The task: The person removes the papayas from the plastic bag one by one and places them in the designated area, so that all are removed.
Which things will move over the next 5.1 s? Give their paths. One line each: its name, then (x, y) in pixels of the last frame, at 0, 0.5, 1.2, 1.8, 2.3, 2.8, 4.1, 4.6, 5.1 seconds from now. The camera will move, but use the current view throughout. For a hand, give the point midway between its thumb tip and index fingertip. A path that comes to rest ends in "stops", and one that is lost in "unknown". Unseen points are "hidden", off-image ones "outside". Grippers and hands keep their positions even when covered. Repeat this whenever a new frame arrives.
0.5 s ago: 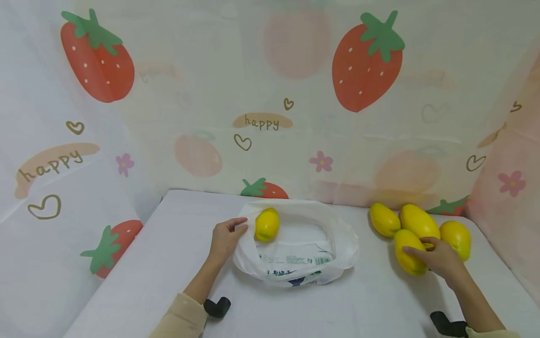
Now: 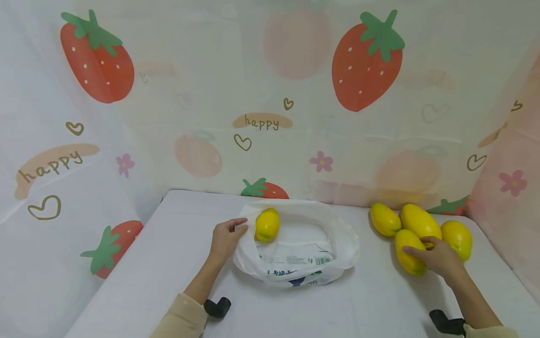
right hand: (402, 238) (401, 238) (406, 234) (382, 222) (354, 213) (333, 211) (298, 210) (282, 214) (275, 216)

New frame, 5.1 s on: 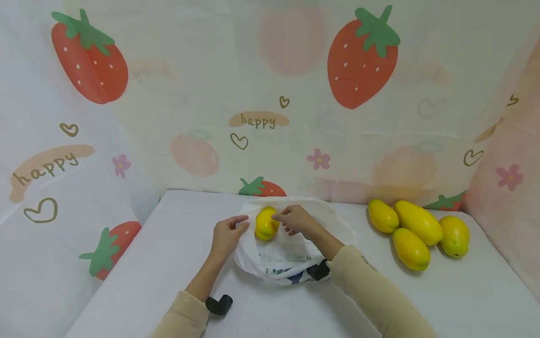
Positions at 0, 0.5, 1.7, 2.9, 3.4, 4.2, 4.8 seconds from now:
yellow papaya: (267, 223) (267, 223) (267, 225) (279, 225) (287, 226) (297, 221) (302, 220)
right hand: (273, 215) (269, 215) (266, 216) (277, 218) (283, 218) (292, 212) (297, 211)

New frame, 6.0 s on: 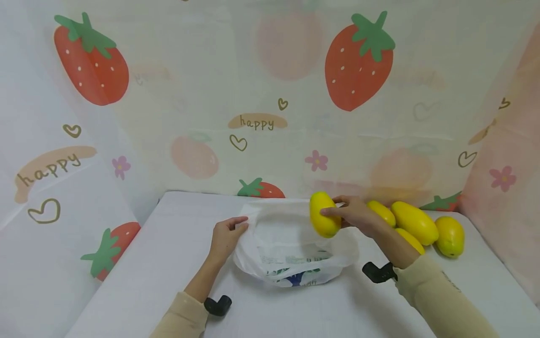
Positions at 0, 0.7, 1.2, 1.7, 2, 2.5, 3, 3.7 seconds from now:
yellow papaya: (325, 214) (342, 213) (352, 215) (368, 216) (377, 219) (394, 224) (413, 228) (432, 240)
right hand: (318, 205) (334, 204) (341, 205) (357, 206) (367, 209) (386, 213) (403, 217) (421, 226)

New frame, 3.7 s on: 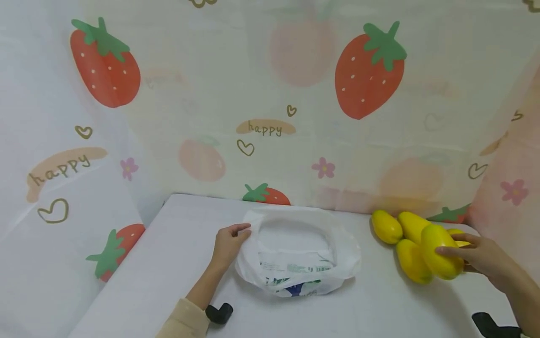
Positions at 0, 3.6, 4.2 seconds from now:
yellow papaya: (441, 252) (455, 279) (455, 279)
right hand: (429, 237) (442, 253) unknown

